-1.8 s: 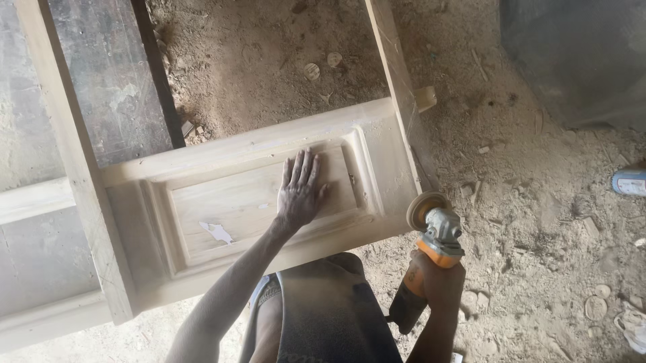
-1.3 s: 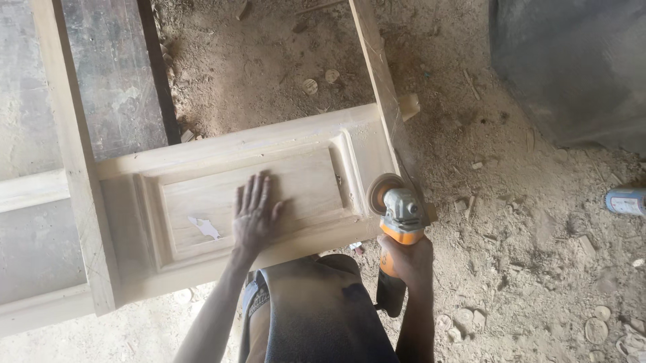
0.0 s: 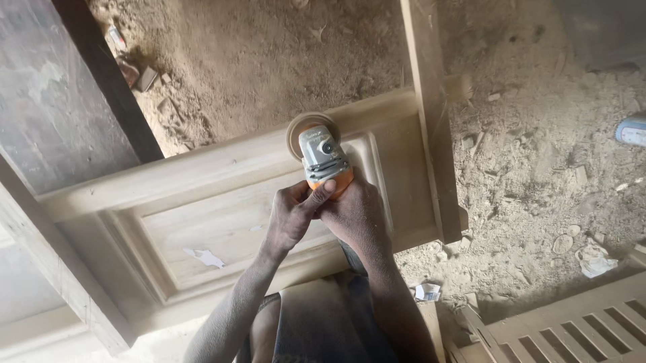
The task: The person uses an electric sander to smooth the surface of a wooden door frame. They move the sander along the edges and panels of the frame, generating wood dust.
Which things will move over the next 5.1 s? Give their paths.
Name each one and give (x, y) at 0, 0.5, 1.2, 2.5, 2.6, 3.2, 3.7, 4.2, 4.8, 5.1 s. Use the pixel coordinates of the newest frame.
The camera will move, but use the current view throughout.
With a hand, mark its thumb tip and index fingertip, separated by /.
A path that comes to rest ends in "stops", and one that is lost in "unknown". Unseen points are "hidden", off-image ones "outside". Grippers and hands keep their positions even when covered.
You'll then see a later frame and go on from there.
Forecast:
orange and silver electric disc sander with black cord: (331, 182) (337, 178) (380, 174) (326, 233) (344, 239) (428, 243) (414, 218) (407, 201) (417, 220) (415, 201)
left hand: (329, 185)/(326, 198) (336, 180)/(332, 193) (382, 176)/(371, 191) (321, 245)/(323, 233) (342, 249)/(339, 242) (437, 250)/(410, 264) (421, 223)/(395, 241) (416, 206)/(393, 225) (427, 226)/(406, 239) (423, 204)/(403, 219)
right hand: (312, 201)/(336, 182) (318, 192)/(344, 176) (359, 189)/(374, 174) (314, 245)/(331, 217) (332, 258)/(348, 230) (411, 250)/(413, 242) (401, 229)/(402, 224) (387, 207)/(395, 202) (401, 226)/(400, 223) (399, 204)/(396, 200)

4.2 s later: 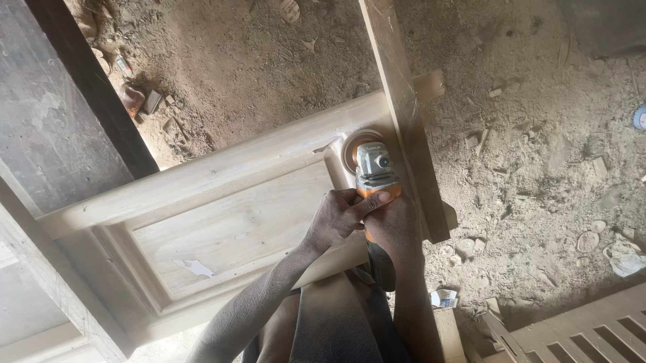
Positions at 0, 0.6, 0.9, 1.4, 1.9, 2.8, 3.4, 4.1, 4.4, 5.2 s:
orange and silver electric disc sander with black cord: (380, 193) (391, 211) (385, 192) (387, 185) (373, 204) (339, 242) (485, 265) (395, 261) (345, 252) (345, 246)
left hand: (384, 197)/(368, 218) (397, 216)/(382, 231) (389, 194)/(378, 211) (392, 188)/(375, 211) (375, 209)/(358, 230) (350, 305)/(350, 275) (342, 333)/(330, 317) (262, 303)/(259, 302) (314, 324)/(317, 276) (300, 297)/(315, 272)
right hand: (360, 200)/(370, 195) (376, 218)/(376, 215) (367, 196)/(367, 192) (373, 194)/(378, 189) (357, 210)/(362, 205) (325, 250)/(349, 233) (458, 268)/(461, 240) (371, 270)/(379, 253) (326, 250)/(331, 247) (328, 240)/(336, 241)

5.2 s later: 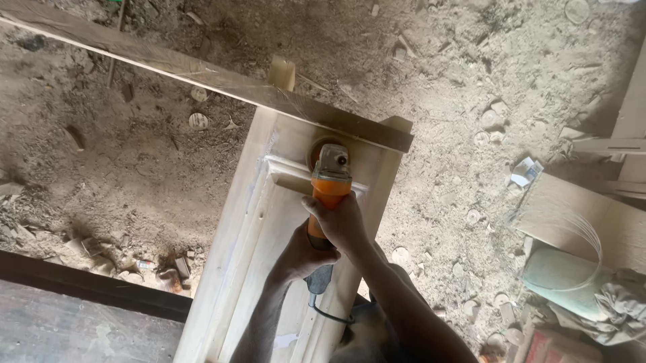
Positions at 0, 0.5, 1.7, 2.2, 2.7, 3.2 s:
orange and silver electric disc sander with black cord: (330, 192) (339, 192) (324, 190) (349, 197) (349, 197) (321, 190)
left hand: (339, 257)/(336, 230) (343, 256)/(340, 233) (333, 256)/(329, 232) (350, 264)/(346, 241) (349, 264)/(345, 240) (331, 255)/(326, 234)
right hand: (304, 200)/(321, 195) (313, 199)/(325, 193) (302, 196)/(314, 189) (328, 202)/(337, 198) (328, 202)/(338, 197) (299, 198)/(323, 192)

